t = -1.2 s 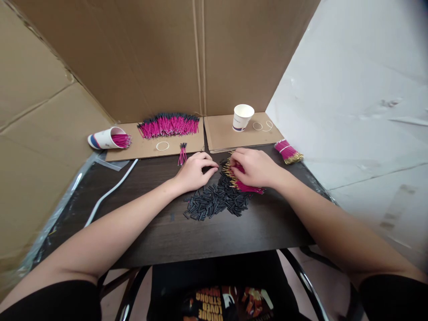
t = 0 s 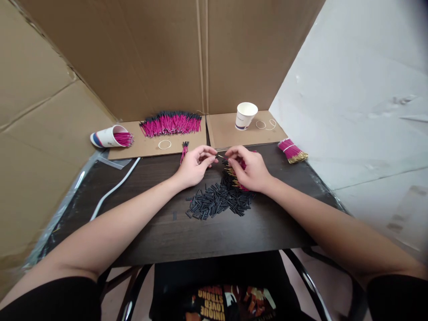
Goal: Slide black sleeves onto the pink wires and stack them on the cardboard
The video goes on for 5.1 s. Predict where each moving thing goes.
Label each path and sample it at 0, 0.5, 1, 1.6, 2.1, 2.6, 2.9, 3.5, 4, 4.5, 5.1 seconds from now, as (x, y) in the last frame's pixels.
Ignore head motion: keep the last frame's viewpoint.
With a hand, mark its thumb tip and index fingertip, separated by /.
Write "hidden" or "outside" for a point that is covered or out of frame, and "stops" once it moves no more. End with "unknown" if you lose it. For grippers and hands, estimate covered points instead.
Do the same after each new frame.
pink wire with gold tip: (225, 158) (226, 160) (225, 163) (225, 164) (225, 162) (223, 163) (198, 154) hidden hidden hidden hidden
small black sleeve: (217, 154) (217, 157) (219, 161) (221, 163) (221, 161) (220, 158) (194, 141) (186, 143) hidden hidden hidden
left hand: (215, 158)/(215, 155) (216, 159)/(215, 156) (217, 162)/(218, 159) (219, 165)/(220, 162) (222, 168)/(220, 155) (225, 162)/(221, 162) (199, 147)/(195, 151) (188, 148)/(182, 152) (218, 169)/(217, 167) (222, 181)/(226, 178) (221, 180)/(222, 178)
right hand: (231, 160)/(227, 157) (230, 162)/(228, 161) (232, 162)/(227, 157) (230, 164)/(226, 160) (228, 163)/(227, 158) (221, 169)/(231, 161) (223, 170)/(227, 161) (225, 170)/(225, 164) (234, 164)/(233, 164) stops

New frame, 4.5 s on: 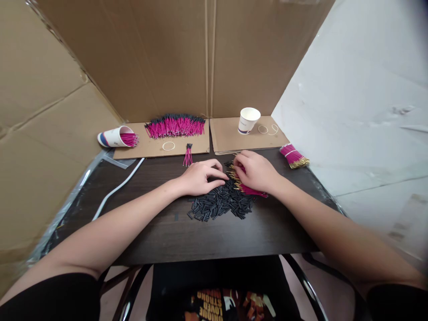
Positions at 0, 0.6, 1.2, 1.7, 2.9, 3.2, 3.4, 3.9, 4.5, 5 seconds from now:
left hand: (224, 183)/(228, 180) (223, 182)/(224, 181) (222, 180)/(222, 180) (223, 181)/(221, 179) (220, 170)/(219, 171) (218, 165)/(217, 165) (218, 166)/(217, 166) (219, 168)/(218, 167) (220, 171)/(220, 171) (222, 168)/(222, 167)

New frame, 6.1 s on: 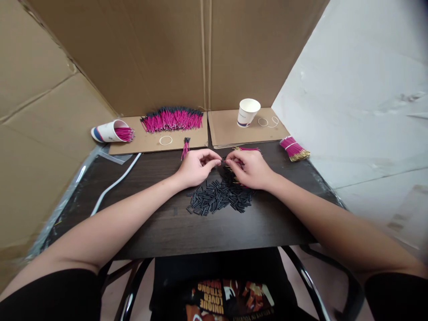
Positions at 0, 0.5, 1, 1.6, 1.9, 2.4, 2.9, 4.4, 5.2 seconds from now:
pink wire with gold tip: (225, 160) (226, 160) (225, 163) (222, 161) (187, 144) hidden hidden hidden hidden
small black sleeve: (222, 160) (221, 159) (223, 159) (220, 155) (189, 136) (187, 140) hidden hidden hidden
left hand: (221, 163)/(221, 162) (221, 164)/(220, 155) (225, 166)/(223, 165) (221, 163)/(219, 166) (190, 148)/(188, 152) (188, 149)/(184, 154) (192, 151)/(177, 152) (159, 120)/(155, 121) (201, 152)/(201, 153)
right hand: (228, 163)/(227, 165) (228, 159)/(228, 163) (225, 159)/(226, 162) (224, 161)/(223, 162) (225, 169)/(223, 170) (225, 171)/(224, 173) (225, 172)/(223, 174) (224, 174)/(221, 175) (235, 160)/(235, 160)

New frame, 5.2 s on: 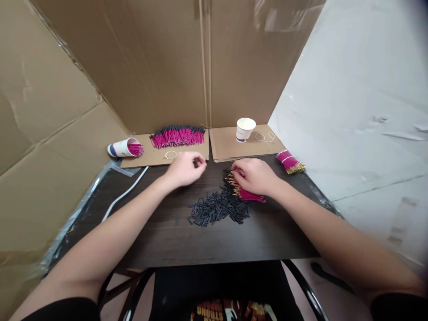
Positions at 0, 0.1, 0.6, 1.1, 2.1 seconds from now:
left hand: (203, 165)/(204, 166) (212, 176)/(212, 177) (218, 185)/(217, 184) stops

